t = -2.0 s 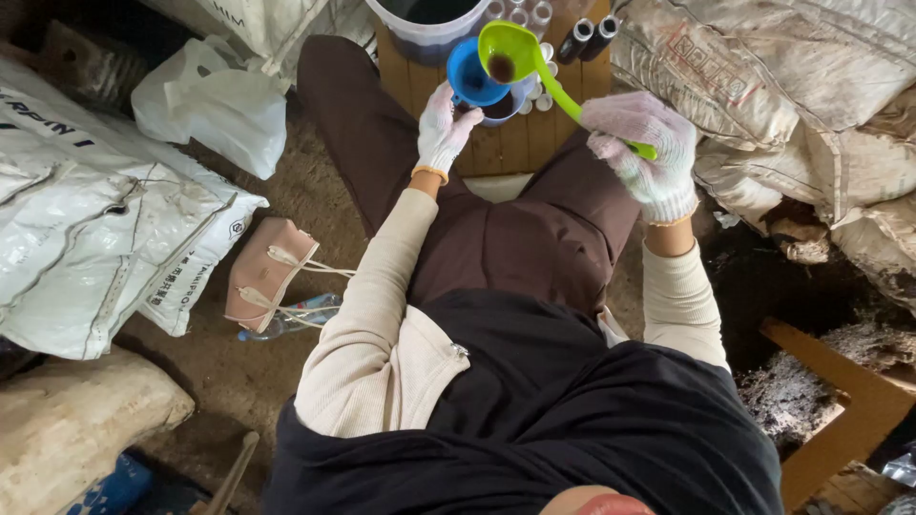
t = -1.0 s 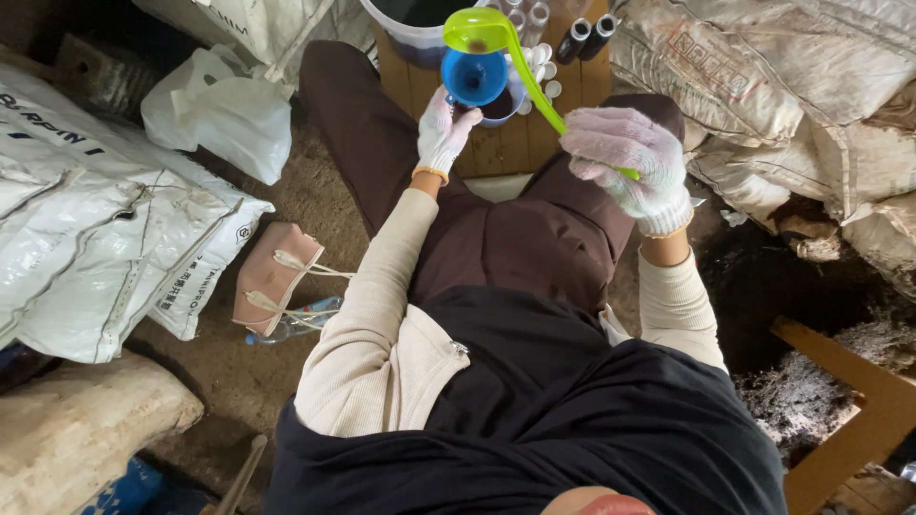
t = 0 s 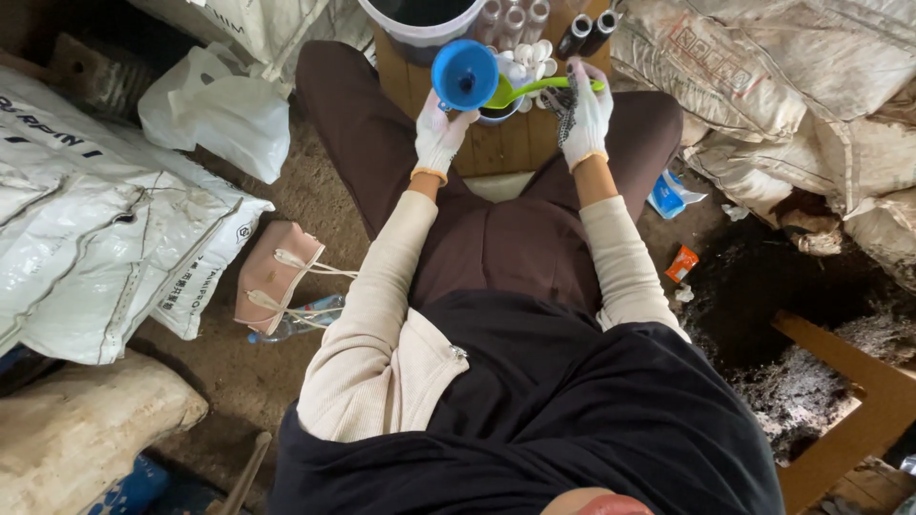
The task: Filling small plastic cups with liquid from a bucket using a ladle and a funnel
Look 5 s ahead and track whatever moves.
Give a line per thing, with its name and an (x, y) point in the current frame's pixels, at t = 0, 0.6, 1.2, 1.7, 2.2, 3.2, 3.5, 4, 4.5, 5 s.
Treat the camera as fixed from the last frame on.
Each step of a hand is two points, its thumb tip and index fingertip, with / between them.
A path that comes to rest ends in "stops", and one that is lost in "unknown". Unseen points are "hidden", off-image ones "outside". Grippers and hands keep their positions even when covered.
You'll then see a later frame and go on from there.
green plastic ladle: (527, 89) (520, 97) (515, 81) (513, 84) (520, 80) (532, 63) (505, 78) (541, 60) (525, 98) (515, 95)
blue funnel on a small bottle: (465, 74) (465, 76) (461, 73) (462, 75) (462, 73) (470, 76) (463, 80) (420, 76) (429, 73) (430, 79)
left hand: (476, 116)/(460, 82) (479, 114)/(461, 82) (475, 115)/(461, 84) (476, 116)/(463, 86) (475, 117)/(463, 82) (479, 118)/(466, 82) (477, 116)/(464, 88) (445, 102)/(421, 88) (455, 98)/(427, 80) (439, 114)/(430, 102)
right hand: (579, 64)/(576, 61) (547, 78)/(548, 78) (537, 47)/(540, 59) (529, 58)/(535, 61) (564, 75)/(562, 65) (587, 148)/(586, 127) (560, 168)/(552, 147) (611, 87)/(609, 85) (545, 100)/(545, 93) (520, 90)/(524, 82)

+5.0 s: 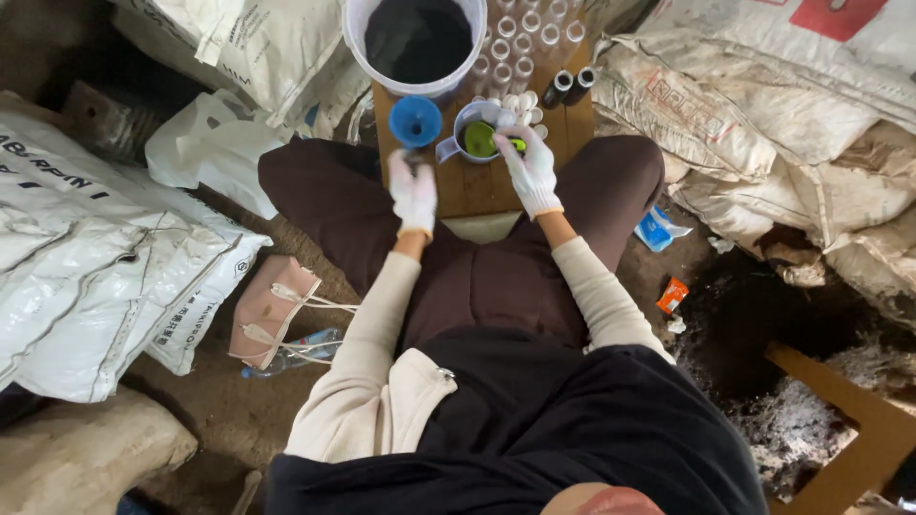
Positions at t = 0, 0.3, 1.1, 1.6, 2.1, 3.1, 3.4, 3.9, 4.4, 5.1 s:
green plastic ladle: (491, 142) (485, 145) (494, 150) (494, 166) (503, 132) (450, 14) (449, 52) (461, 35) (461, 15) (481, 18)
translucent measuring jug: (479, 132) (479, 132) (479, 140) (487, 149) (477, 140) (371, 15) (374, 26) stops
left hand: (422, 157)/(414, 146) (464, 167)/(462, 162) (463, 174)/(445, 134) (470, 178)/(460, 165) (473, 143)/(454, 128) (350, 15)/(342, 15) (356, 27)/(347, 28) (367, 45)/(355, 41) (364, 38)/(353, 38) (352, 42)/(351, 45)
right hand: (495, 137)/(499, 130) (488, 146)/(490, 138) (503, 148)/(502, 144) (498, 171)/(497, 163) (515, 139)/(514, 131) (451, 22)/(444, 13) (453, 27)/(449, 32) (458, 18)/(453, 21) (466, 10)/(464, 2) outside

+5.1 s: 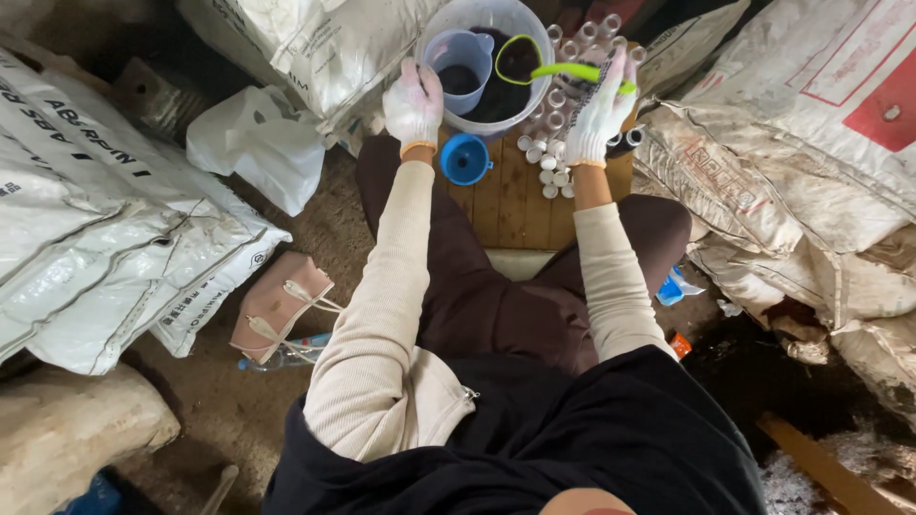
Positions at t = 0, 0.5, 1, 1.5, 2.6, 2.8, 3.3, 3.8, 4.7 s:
green plastic ladle: (548, 69) (531, 52) (521, 49) (515, 44) (490, 43) (486, 49) (541, 38) (535, 73) (535, 76)
right hand: (623, 59)/(626, 49) (612, 34)/(592, 31) (597, 36)/(581, 25) (585, 36)/(569, 31) (537, 78)/(521, 64) (523, 96)/(512, 84) (584, 70)/(568, 58) (551, 67)/(543, 67) (596, 87)/(580, 77)

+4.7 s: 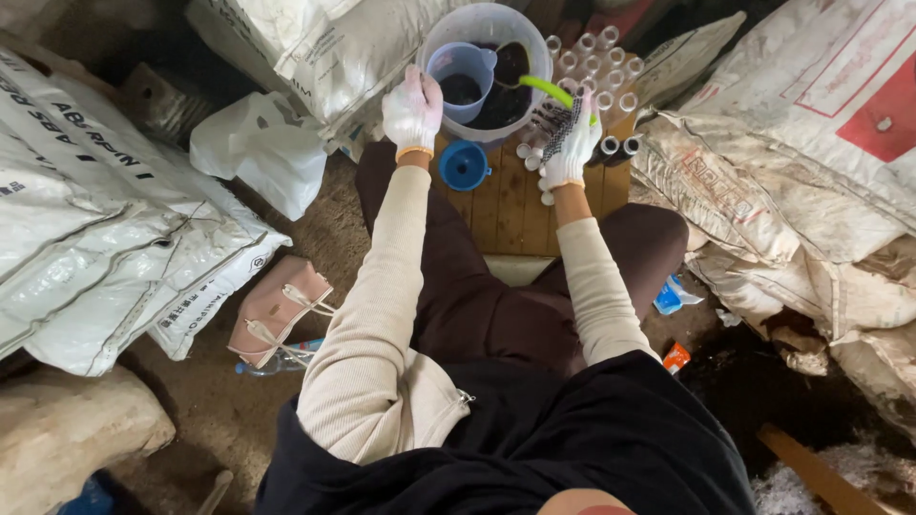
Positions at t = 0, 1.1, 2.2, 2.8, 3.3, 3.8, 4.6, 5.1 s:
green plastic ladle: (531, 82) (530, 97) (543, 39) (522, 73) (525, 97) (538, 64) (502, 45) (500, 39)
right hand: (590, 92)/(575, 83) (525, 98)/(519, 98) (569, 103)/(567, 78) (526, 114)/(525, 94) (574, 91)/(565, 85) (594, 75)/(587, 63) (556, 103)/(552, 78) (556, 114)/(546, 89)

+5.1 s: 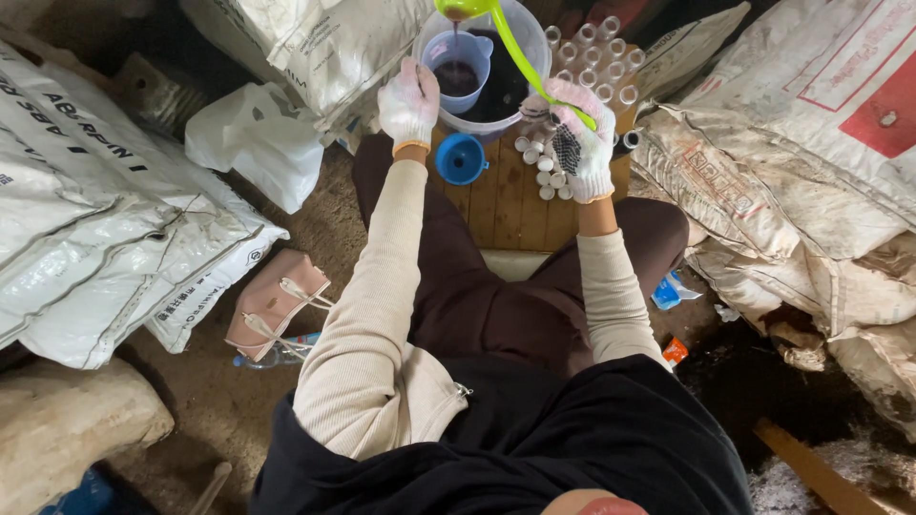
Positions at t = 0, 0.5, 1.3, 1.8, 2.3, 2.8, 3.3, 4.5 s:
green plastic ladle: (504, 31) (538, 34) (528, 94) (546, 72) (526, 58) (505, 55) (502, 39) (536, 58)
right hand: (559, 109)/(550, 84) (558, 86)/(558, 65) (561, 83)/(553, 76) (609, 75)/(600, 64) (584, 71)/(576, 53) (557, 86)/(550, 67) stops

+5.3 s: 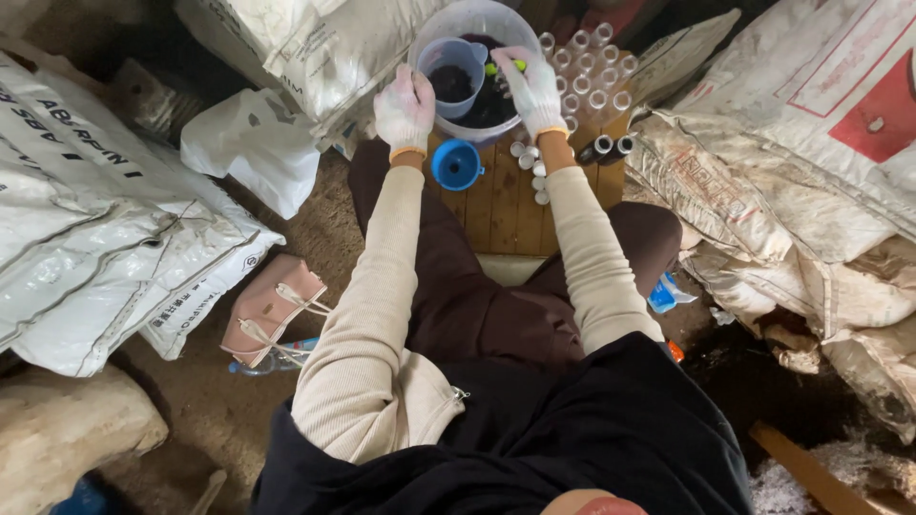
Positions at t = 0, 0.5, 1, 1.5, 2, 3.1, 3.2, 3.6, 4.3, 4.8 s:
green plastic ladle: (495, 67) (496, 86) (511, 67) (506, 73) (498, 87) (504, 76) stops
right hand: (497, 57)/(495, 55) (509, 52)/(500, 60) (498, 55)/(501, 74) (489, 60)/(497, 67) (500, 56)/(499, 77) (490, 62)/(498, 82) (492, 60)/(498, 82) (493, 60)/(497, 75) (490, 63)/(497, 82) (488, 65)/(497, 74)

